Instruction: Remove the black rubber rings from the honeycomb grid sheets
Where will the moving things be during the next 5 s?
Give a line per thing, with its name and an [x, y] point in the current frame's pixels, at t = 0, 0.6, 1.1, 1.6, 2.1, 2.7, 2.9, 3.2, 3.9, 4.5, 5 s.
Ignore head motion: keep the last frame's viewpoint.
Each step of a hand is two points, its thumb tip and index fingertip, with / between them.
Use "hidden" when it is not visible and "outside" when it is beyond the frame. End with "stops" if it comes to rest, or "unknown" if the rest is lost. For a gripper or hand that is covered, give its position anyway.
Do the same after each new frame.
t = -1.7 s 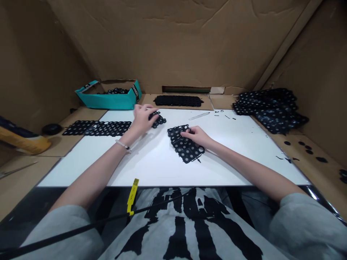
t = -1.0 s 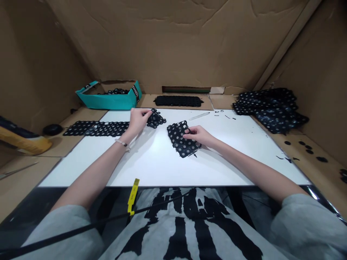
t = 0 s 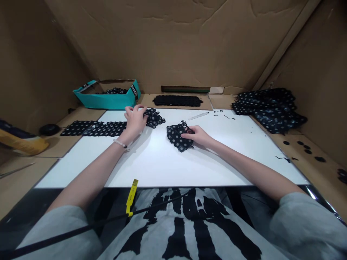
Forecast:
black rubber honeycomb grid sheet: [179, 136] [177, 132] [179, 133] [177, 133] [173, 133] [176, 131] [177, 131] [176, 132] [175, 133] [178, 130] [177, 129]
left hand: [153, 113]/[153, 110] [163, 116]/[164, 118] [178, 133]/[175, 130] [178, 133]/[178, 132] [145, 106]/[145, 107] [179, 138]/[175, 134] [179, 137]/[177, 135] [177, 133]/[179, 134] [163, 120]/[164, 120] [183, 140]/[178, 136] [181, 139]/[179, 136]
right hand: [180, 136]/[185, 137] [180, 135]/[182, 137] [179, 131]/[182, 137] [179, 137]/[178, 135] [178, 137]/[184, 141] [180, 135]/[182, 138] [180, 136]/[181, 138] [178, 137]/[181, 138] [181, 139]/[185, 134] stops

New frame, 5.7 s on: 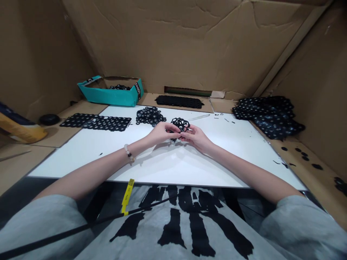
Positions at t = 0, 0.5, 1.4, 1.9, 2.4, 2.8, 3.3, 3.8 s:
black rubber honeycomb grid sheet: [179, 127] [178, 127] [183, 129] [184, 131] [181, 132] [184, 131] [183, 133] [182, 134]
left hand: [180, 136]/[180, 134] [179, 133]/[180, 134] [180, 135]/[176, 134] [181, 134]/[181, 135] [153, 111]/[150, 112] [180, 135]/[176, 132] [181, 136]/[179, 132] [152, 105]/[150, 109]
right hand: [180, 134]/[183, 131] [179, 136]/[185, 132] [185, 136]/[188, 129] [184, 139]/[186, 132] [187, 140]/[185, 132] [185, 139]/[184, 132] [185, 139]/[184, 133] [189, 140]/[183, 132]

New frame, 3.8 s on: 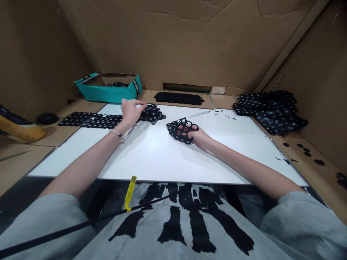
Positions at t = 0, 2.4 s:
black rubber honeycomb grid sheet: [182, 131] [186, 87]
left hand: [150, 102]/[149, 106] [146, 139]/[149, 130]
right hand: [188, 137]/[182, 129] [190, 82]/[192, 81]

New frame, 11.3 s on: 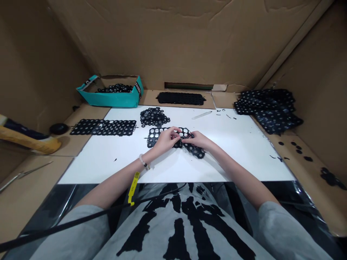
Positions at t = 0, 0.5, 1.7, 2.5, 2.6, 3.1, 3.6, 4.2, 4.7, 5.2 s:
black rubber honeycomb grid sheet: [178, 139] [178, 138] [179, 138] [183, 136] [184, 136] [181, 138] stops
left hand: [179, 138]/[182, 134] [175, 133]/[175, 134] [176, 133]/[175, 133] [183, 141]/[178, 139] [185, 141]/[179, 140] [153, 119]/[154, 121] [173, 132]/[171, 131] [158, 121]/[159, 121] [171, 129]/[169, 129] [163, 124]/[162, 123]
right hand: [181, 141]/[185, 141] [182, 141]/[185, 141] [181, 137]/[184, 139] [185, 139]/[184, 134] [184, 138]/[182, 134] [188, 139]/[185, 134] [185, 139]/[187, 134] [188, 140]/[188, 133] [189, 140]/[186, 127] [183, 140]/[183, 134]

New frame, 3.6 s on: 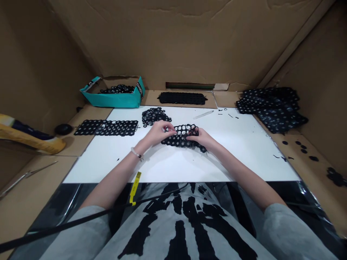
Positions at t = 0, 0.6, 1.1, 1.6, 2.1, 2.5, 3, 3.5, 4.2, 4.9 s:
left hand: [174, 131]/[172, 131] [159, 121]/[160, 121] [172, 129]/[170, 129] [165, 124]/[164, 123] [168, 127]/[166, 128] [180, 137]/[180, 136] [153, 120]/[154, 119] [179, 136]/[178, 135] [169, 128]/[169, 128] [175, 130]/[174, 131]
right hand: [186, 138]/[188, 134] [189, 139]/[190, 133] [190, 139]/[187, 126] [185, 139]/[184, 134] [184, 138]/[183, 136] [183, 137]/[182, 135] [189, 138]/[186, 132] [186, 139]/[182, 132] [188, 139]/[185, 131] [185, 136]/[182, 131]

